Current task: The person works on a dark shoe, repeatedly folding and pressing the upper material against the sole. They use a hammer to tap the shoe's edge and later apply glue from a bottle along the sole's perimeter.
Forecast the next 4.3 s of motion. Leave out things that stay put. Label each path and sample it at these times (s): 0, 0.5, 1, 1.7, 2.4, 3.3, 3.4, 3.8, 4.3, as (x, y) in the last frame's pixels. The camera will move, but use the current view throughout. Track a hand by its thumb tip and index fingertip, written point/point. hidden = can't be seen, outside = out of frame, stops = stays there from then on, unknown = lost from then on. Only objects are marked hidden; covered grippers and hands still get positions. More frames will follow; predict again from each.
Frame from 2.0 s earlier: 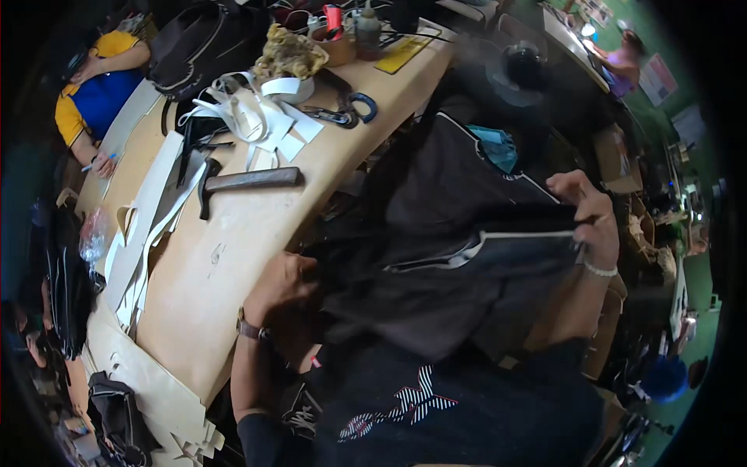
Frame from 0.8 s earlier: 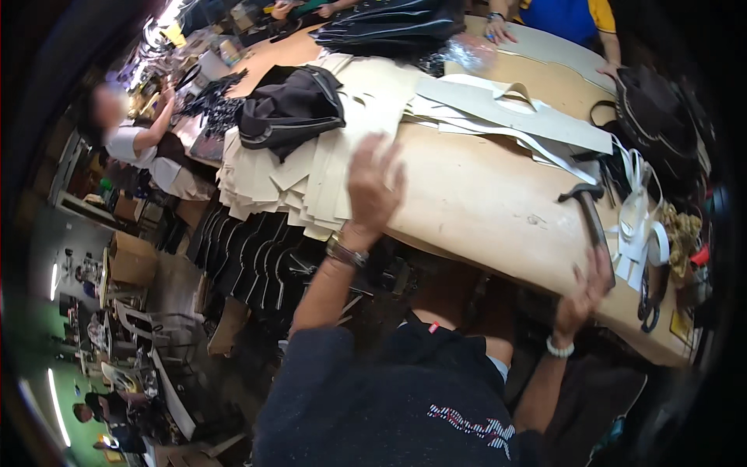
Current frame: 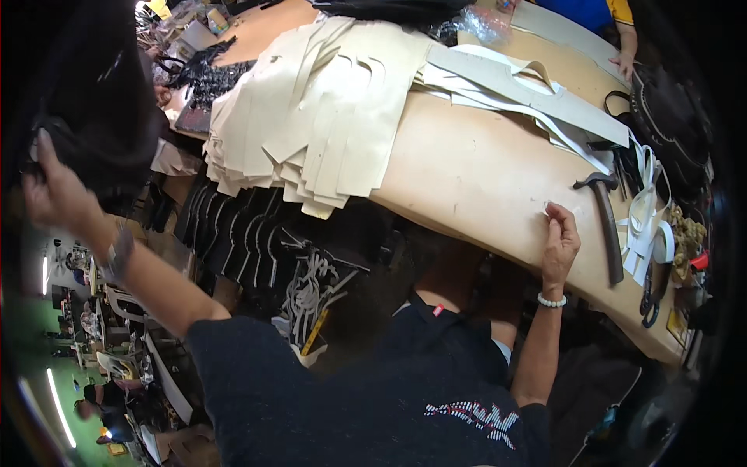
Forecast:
dark fabric bag with pale-edged rim: (93, 111) (448, 265) (477, 268) (479, 270) (482, 270) (465, 286) (472, 297) (478, 304) (477, 304)
left hand: (53, 137)/(50, 152) (484, 313)/(482, 305) (503, 323)/(492, 319) (506, 317)/(508, 312) (510, 315)/(494, 313) (473, 351)/(470, 342) (475, 350)/(473, 344) (485, 344)/(478, 345) (483, 346)/(474, 347)
right hand: (555, 219)/(548, 206) (512, 298)/(508, 278) (519, 319)/(530, 293) (509, 336)/(523, 296) (517, 328)/(540, 294) (503, 342)/(490, 316) (500, 350)/(494, 333) (502, 348)/(504, 342) (494, 345)/(500, 342)

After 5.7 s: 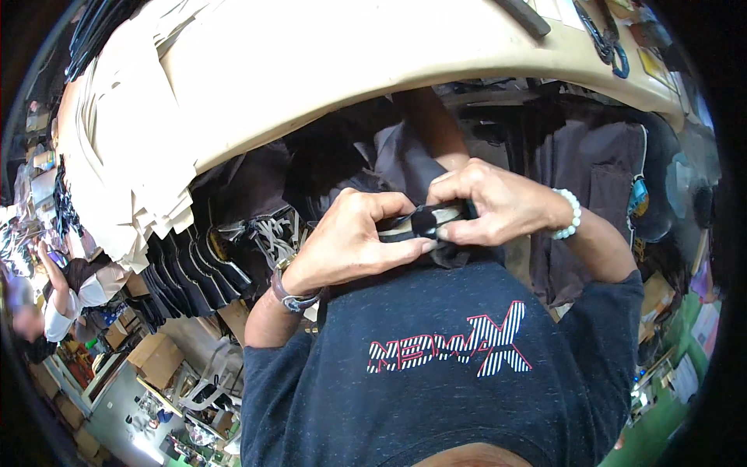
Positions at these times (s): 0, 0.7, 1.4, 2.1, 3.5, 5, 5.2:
dark fabric bag with pale-edged rim: (403, 187) (445, 208) (456, 172) (465, 175) (458, 187) (460, 174) (451, 179)
small dark thread snips: (592, 33) (592, 33) (561, 71) (492, 149) (482, 160) (582, 12) (587, 22)
left hand: (418, 240)/(408, 228) (453, 211)/(454, 192) (463, 143)/(464, 129) (450, 152)/(461, 140) (456, 173)/(459, 159) (441, 155)/(441, 138) (425, 153)/(433, 135)
right hand: (450, 232)/(451, 219) (495, 213)/(494, 195) (586, 19)/(593, 23) (496, 164)/(501, 112) (482, 174)/(484, 134) (580, 10)/outside (483, 71)/(472, 80)

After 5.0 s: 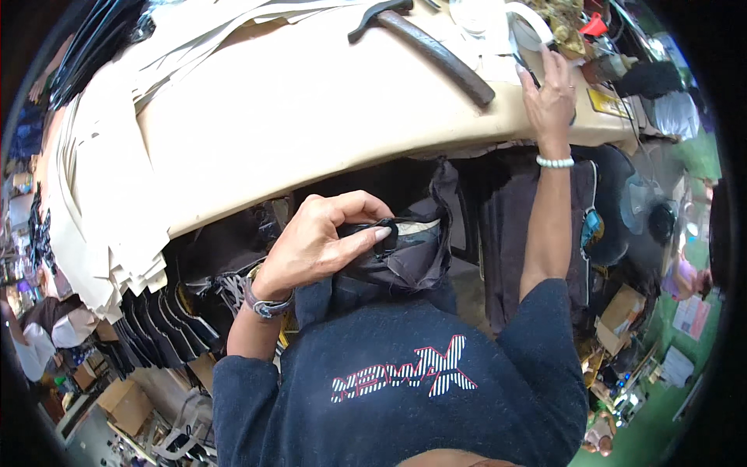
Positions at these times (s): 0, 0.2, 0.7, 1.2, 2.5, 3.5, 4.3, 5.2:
dark fabric bag with pale-edged rim: (403, 251) (393, 258) (386, 277) (394, 277) (395, 262) (384, 263) (400, 257) (403, 267)
left hand: (385, 236)/(386, 219) (370, 237)/(377, 220) (364, 249)/(371, 235) (367, 241)/(365, 236) (364, 280)/(379, 278) (373, 305)/(374, 301) (381, 314)/(378, 308) (391, 305)/(387, 301)
right hand: (527, 66)/(542, 48) (423, 155)/(416, 159) (397, 247)/(383, 237) (399, 223)/(388, 211) (397, 278)/(400, 279) (410, 300)/(417, 293) (419, 304)/(417, 307) (442, 294)/(445, 291)

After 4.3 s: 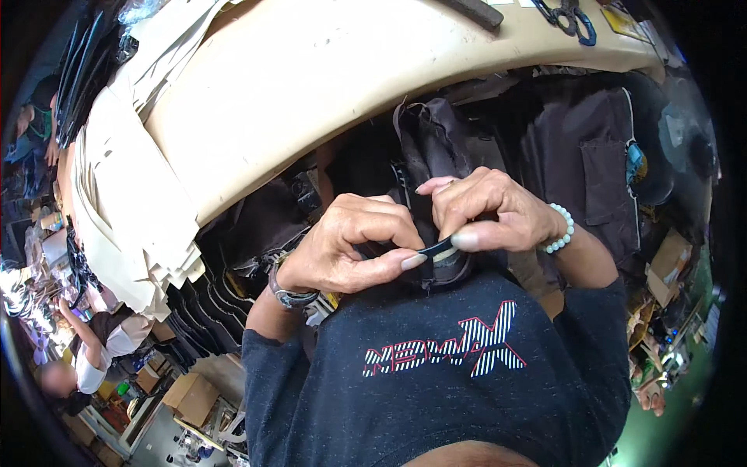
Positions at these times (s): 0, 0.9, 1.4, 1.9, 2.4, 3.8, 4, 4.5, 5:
dark fabric bag with pale-edged rim: (430, 198) (434, 209) (431, 211) (405, 195) (431, 221) (360, 145) (359, 149) stops
hammer with dark handle: (467, 7) (467, 7) (467, 7) (467, 7) (467, 7) (424, 61) (405, 50) (415, 82) (451, 97)
left hand: (415, 265)/(412, 259) (424, 254)/(421, 250) (444, 252)/(438, 246) (460, 309)/(448, 296) (333, 202)/(321, 198) (318, 67)/(308, 67) (317, 68)/(308, 68) (314, 68)/(306, 65) (311, 64)/(305, 65)
right hand: (456, 250)/(456, 254) (482, 236)/(486, 233) (479, 235)/(478, 233) (482, 300)/(489, 287) (519, 177)/(534, 181) (441, 97)/(436, 61) (427, 83)/(426, 56) (442, 107)/(437, 71) (452, 116)/(455, 83)

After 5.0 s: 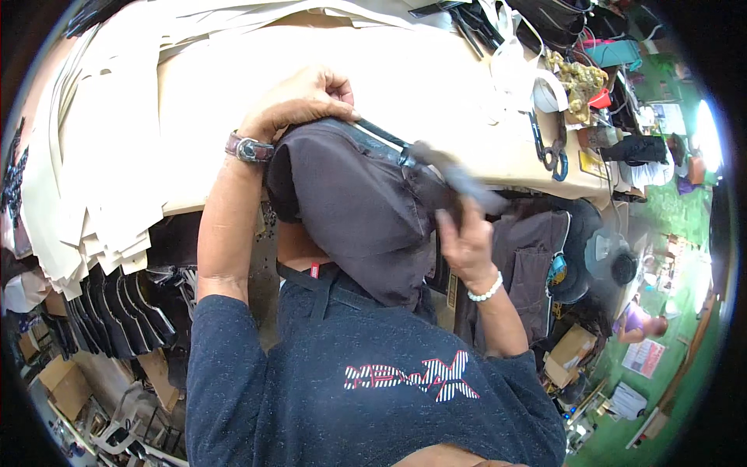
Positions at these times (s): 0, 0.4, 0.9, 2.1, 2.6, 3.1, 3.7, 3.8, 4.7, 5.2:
dark fabric bag with pale-edged rim: (356, 204) (356, 208) (358, 209) (359, 203) (384, 292) (371, 295) (380, 286) (376, 280) (398, 305) (407, 316)
hammer with dark handle: (461, 198) (448, 182) (490, 182) (484, 76) (496, 105) stops
left hand: (357, 115)/(348, 112) (357, 117)/(345, 111) (356, 116)/(345, 113) (355, 114)/(344, 108) (388, 218)/(386, 250) (392, 279)/(391, 260) (352, 315)/(378, 252) (291, 250)/(356, 229) (390, 290)/(403, 246) (396, 327)/(400, 282)
right hand: (447, 210)/(460, 186) (443, 212)/(448, 194) (469, 205)/(473, 191) (475, 100)/(488, 86) (421, 376)/(445, 349) (451, 266)/(448, 224) (448, 221)/(449, 215) (439, 214)/(448, 212) (429, 343)/(442, 328) (456, 283)/(466, 273)

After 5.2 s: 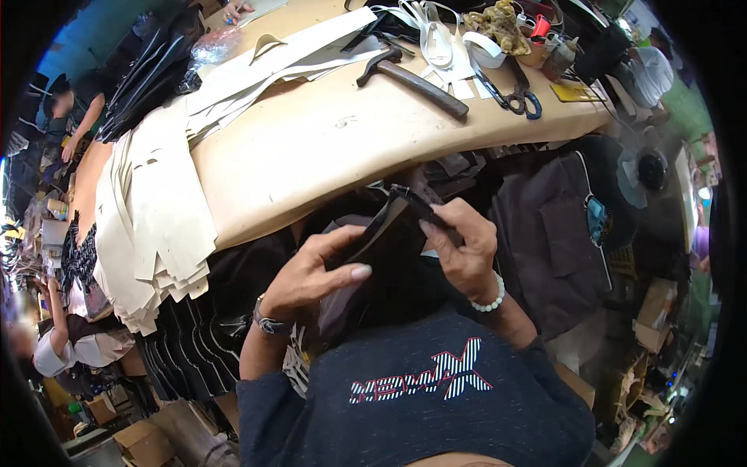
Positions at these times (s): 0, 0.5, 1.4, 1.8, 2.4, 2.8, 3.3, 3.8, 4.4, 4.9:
dark fabric bag with pale-edged rim: (385, 263) (375, 231) (375, 221) (374, 223) (385, 225) (383, 218) (379, 217) (386, 215) (411, 215) (421, 214)
small dark thread snips: (491, 90) (491, 90) (491, 90) (491, 90) (491, 90) (485, 83) (485, 92) (435, 218) (481, 220) (486, 219)
left hand: (371, 269)/(377, 239) (389, 237)/(393, 229) (385, 245)/(388, 235) (383, 253)/(387, 246) (405, 259)/(412, 250) (385, 207)/(386, 211) (377, 207)/(386, 196) (391, 200)/(397, 191) (449, 205)/(452, 199) (463, 219)/(465, 210)
right hand: (423, 226)/(424, 213) (403, 211)/(394, 198) (403, 236)/(395, 205) (408, 247)/(393, 209) (426, 256)/(414, 191) (483, 91)/(494, 80) (484, 111)/(486, 98) (422, 219)/(426, 194) (478, 227)/(485, 205) (484, 227)/(491, 209)

